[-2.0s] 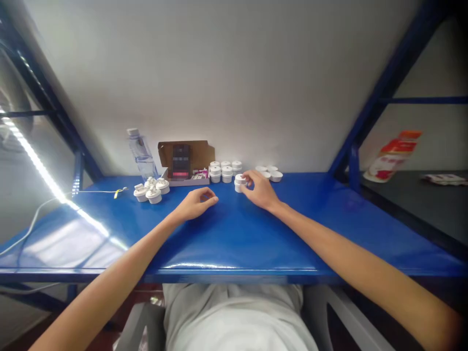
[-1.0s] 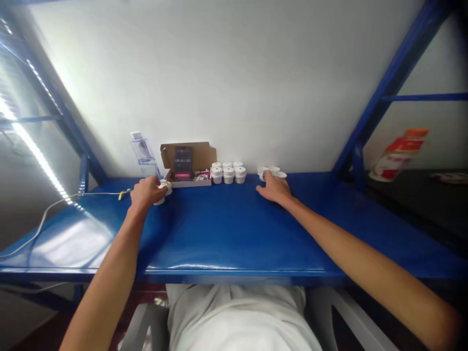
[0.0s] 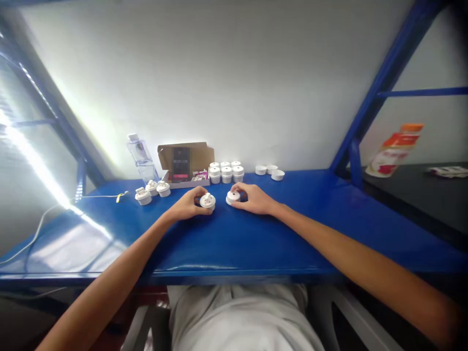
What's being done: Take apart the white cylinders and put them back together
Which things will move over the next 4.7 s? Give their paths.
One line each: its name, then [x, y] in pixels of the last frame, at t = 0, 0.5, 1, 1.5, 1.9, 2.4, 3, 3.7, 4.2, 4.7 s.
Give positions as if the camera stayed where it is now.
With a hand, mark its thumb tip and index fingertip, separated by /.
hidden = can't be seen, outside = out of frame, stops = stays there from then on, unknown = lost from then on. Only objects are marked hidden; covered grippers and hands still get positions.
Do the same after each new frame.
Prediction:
white cylinder base: [208, 202] [212, 197] [211, 199] [214, 204] [214, 205] [213, 204] [213, 203] [215, 203] [218, 201] [252, 182]
white cylinder cap: [233, 198] [227, 197] [224, 199] [226, 204] [225, 204] [225, 202] [226, 202] [226, 202] [228, 196] [252, 174]
left hand: [213, 212]/[210, 198] [216, 198]/[216, 203] [217, 200]/[216, 205] [221, 216]/[216, 201] [221, 214]/[215, 201] [221, 215]/[215, 199] [222, 214]/[216, 200] [222, 215]/[217, 199] [223, 212]/[218, 199] [211, 200]/[208, 198]
right hand: [232, 203]/[229, 193] [227, 206]/[223, 191] [226, 208]/[219, 196] [225, 198]/[221, 199] [224, 204]/[227, 199] [227, 202]/[225, 188] [227, 204]/[224, 187] [226, 208]/[225, 193] [228, 198]/[227, 193] [254, 180]/[260, 173]

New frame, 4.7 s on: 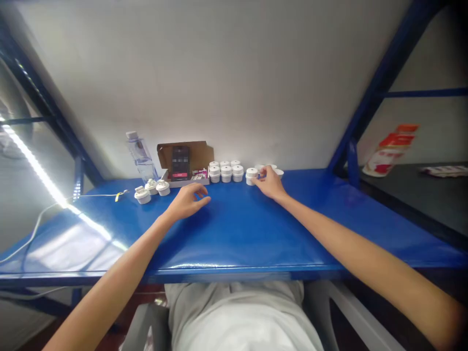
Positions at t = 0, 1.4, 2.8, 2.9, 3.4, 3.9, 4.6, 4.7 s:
white cylinder base: [163, 188] [165, 185] [208, 199] [213, 200] [217, 207] [214, 195] [212, 196] [212, 200]
white cylinder cap: hidden [261, 169] [229, 194] [226, 193] [219, 199] [226, 196] stops
left hand: [211, 198]/[208, 197] [171, 186]/[168, 183] [215, 208]/[213, 195] [220, 210]/[215, 194] [226, 216]/[217, 194] [218, 197]/[213, 193] [217, 197]/[211, 193] [216, 192]/[213, 198]
right hand: [254, 179]/[259, 172] [256, 182]/[263, 164] [233, 202]/[230, 190] [230, 203]/[228, 189] [224, 209]/[213, 197] [230, 204]/[224, 190] [225, 206]/[219, 191] [226, 207]/[218, 197]

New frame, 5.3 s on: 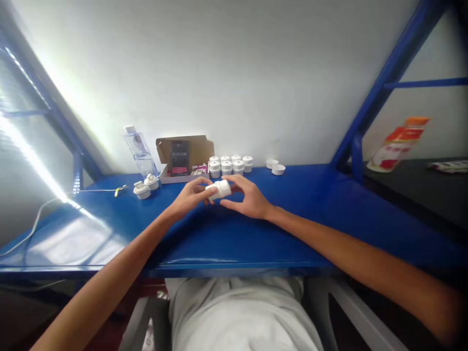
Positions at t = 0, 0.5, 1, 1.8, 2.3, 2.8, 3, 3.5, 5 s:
white cylinder base: [212, 192] [217, 195] [250, 182] [250, 172] stops
white cylinder cap: [224, 188] [228, 195] [251, 174] [251, 164] stops
white cylinder base: [142, 190] [142, 190] [142, 190] [170, 192] [186, 193] [210, 195] stops
white cylinder cap: [279, 170] [279, 170] [279, 170] [279, 170] [253, 177] [231, 190] [230, 193] [222, 192] [224, 193]
left hand: [219, 192]/[214, 190] [223, 205]/[218, 194] [204, 189]/[199, 189] [159, 183]/[148, 182] [189, 195]/[186, 187] [213, 201]/[212, 189] [217, 203]/[211, 189] [217, 190]/[212, 189] [219, 197]/[217, 194]
right hand: [223, 201]/[222, 182] [224, 188]/[229, 200] [248, 180]/[250, 173] [255, 174]/[255, 170] [255, 179]/[257, 180] [242, 191]/[234, 181] [235, 200]/[226, 189] [224, 202]/[219, 187] [223, 200]/[222, 192]

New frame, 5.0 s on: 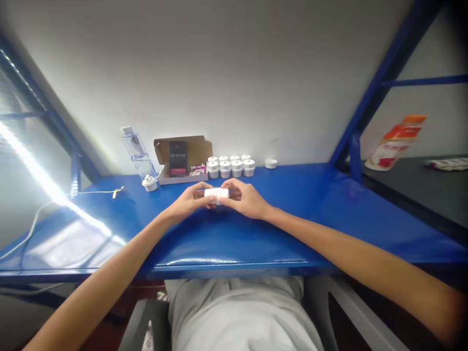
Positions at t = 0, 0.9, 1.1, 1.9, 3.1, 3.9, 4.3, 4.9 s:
white cylinder base: [211, 195] [210, 198] [212, 199] [212, 194] [214, 193] [216, 194] [216, 194] [260, 174]
white cylinder cap: [223, 194] [223, 198] [224, 197] [224, 192] [226, 191] [226, 191] [226, 191] [261, 165]
left hand: [217, 198]/[215, 195] [215, 194]/[216, 196] [218, 204]/[215, 195] [214, 188]/[214, 191] [214, 189]/[215, 191] [219, 195]/[217, 194] [220, 203]/[217, 191] [157, 174]/[148, 171]
right hand: [221, 201]/[221, 192] [220, 207]/[220, 196] [220, 204]/[220, 195] [221, 200]/[223, 189] [223, 191]/[227, 187] [224, 189]/[226, 186] [224, 188]/[226, 185] [260, 170]/[268, 167]

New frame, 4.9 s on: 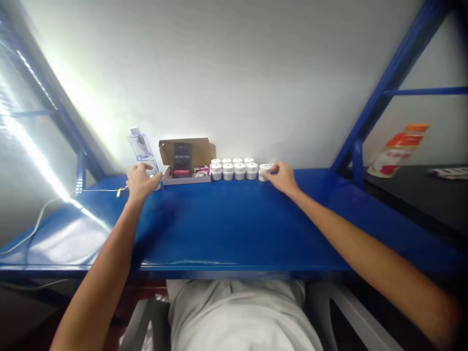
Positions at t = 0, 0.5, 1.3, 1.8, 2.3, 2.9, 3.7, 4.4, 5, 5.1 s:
white cylinder base: [153, 180] [152, 179] [171, 181] [203, 197] [217, 202] [214, 194] [212, 196] [217, 192] [218, 197] [218, 196]
white cylinder cap: [274, 166] [274, 166] [273, 173] [241, 175] [226, 196] [227, 195] [226, 195] [229, 191] stops
left hand: [161, 174]/[152, 170] [161, 184]/[152, 178] [180, 189]/[174, 179] [208, 205]/[208, 186] [223, 214]/[221, 193] [219, 195]/[217, 194] [217, 196]/[214, 193] [220, 201]/[216, 179] [218, 189]/[217, 192] [218, 192]/[215, 192]
right hand: [262, 172]/[270, 170] [261, 178]/[260, 168] [270, 179]/[274, 168] [235, 187]/[235, 171] [221, 208]/[221, 197] [221, 207]/[223, 195] [221, 207]/[221, 194] [223, 195]/[226, 195] [224, 197]/[225, 192] [223, 198]/[224, 191]

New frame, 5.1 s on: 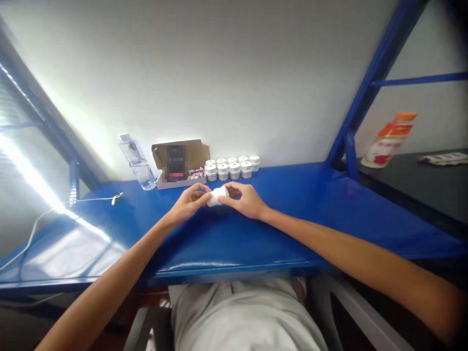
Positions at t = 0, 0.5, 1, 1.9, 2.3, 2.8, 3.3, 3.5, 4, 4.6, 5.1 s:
white cylinder base: [212, 199] [258, 176] [258, 173] [257, 171] [257, 171] [256, 170] [257, 171] [257, 172] [258, 173] [258, 173] [242, 200]
white cylinder cap: [222, 195] [259, 168] [258, 165] [258, 164] [258, 164] [255, 163] [255, 164] [258, 164] [258, 164] [258, 164] [242, 189]
left hand: [213, 194]/[210, 194] [217, 207]/[214, 204] [216, 208]/[213, 207] [215, 211]/[212, 209] [214, 211]/[212, 209] [214, 212]/[213, 209] [215, 212]/[213, 209] [218, 206]/[212, 207] [216, 195]/[215, 198] [214, 197]/[214, 199] [229, 209]/[225, 182]
right hand: [219, 200]/[219, 192] [256, 173]/[257, 162] [253, 173]/[251, 159] [255, 172]/[251, 159] [254, 172]/[254, 157] [246, 173]/[253, 154] [245, 169]/[252, 148] [239, 183]/[238, 164] [236, 195]/[232, 190] [256, 179]/[256, 163] [232, 188]/[239, 192]

